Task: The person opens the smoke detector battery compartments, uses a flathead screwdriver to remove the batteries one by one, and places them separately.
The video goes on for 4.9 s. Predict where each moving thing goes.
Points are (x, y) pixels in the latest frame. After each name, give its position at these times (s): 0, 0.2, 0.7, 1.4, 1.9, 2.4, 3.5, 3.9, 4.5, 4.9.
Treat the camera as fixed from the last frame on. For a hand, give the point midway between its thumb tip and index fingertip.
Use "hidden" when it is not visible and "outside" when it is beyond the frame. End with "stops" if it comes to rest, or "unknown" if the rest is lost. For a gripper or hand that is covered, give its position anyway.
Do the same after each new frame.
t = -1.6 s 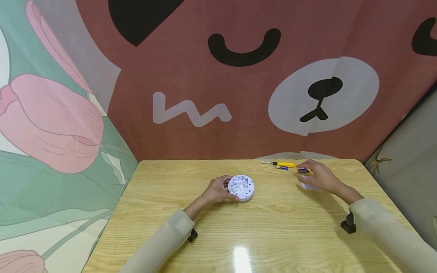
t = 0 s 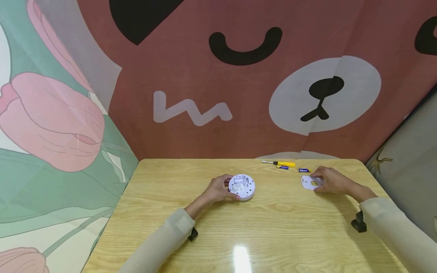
white mounting plate with center hole: (312, 183) (313, 182) (311, 183) (300, 183) (292, 182) (282, 180) (257, 182) (251, 181) (246, 182) (244, 182)
right hand: (314, 185) (315, 185) (313, 186) (303, 186) (296, 185) (288, 187) (262, 189) (255, 187) (250, 187) (246, 187)

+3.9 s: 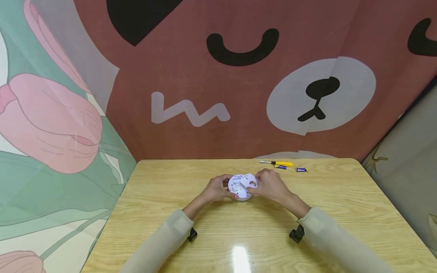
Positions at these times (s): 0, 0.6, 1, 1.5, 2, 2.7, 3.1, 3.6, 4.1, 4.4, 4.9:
white mounting plate with center hole: (250, 181) (244, 181) (242, 182) (241, 184) (242, 185) stops
right hand: (254, 187) (248, 187) (245, 187) (244, 186) (253, 181) (250, 186) stops

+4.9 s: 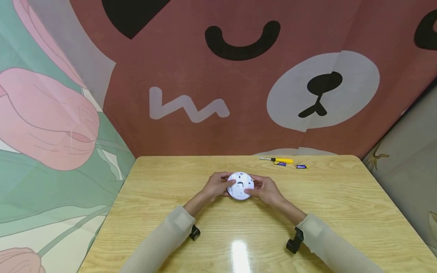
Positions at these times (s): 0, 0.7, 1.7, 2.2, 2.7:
round white smoke detector: (240, 186) (242, 182) (245, 177) (243, 179) (243, 182)
right hand: (248, 184) (251, 173) (250, 176) (249, 180) (247, 186)

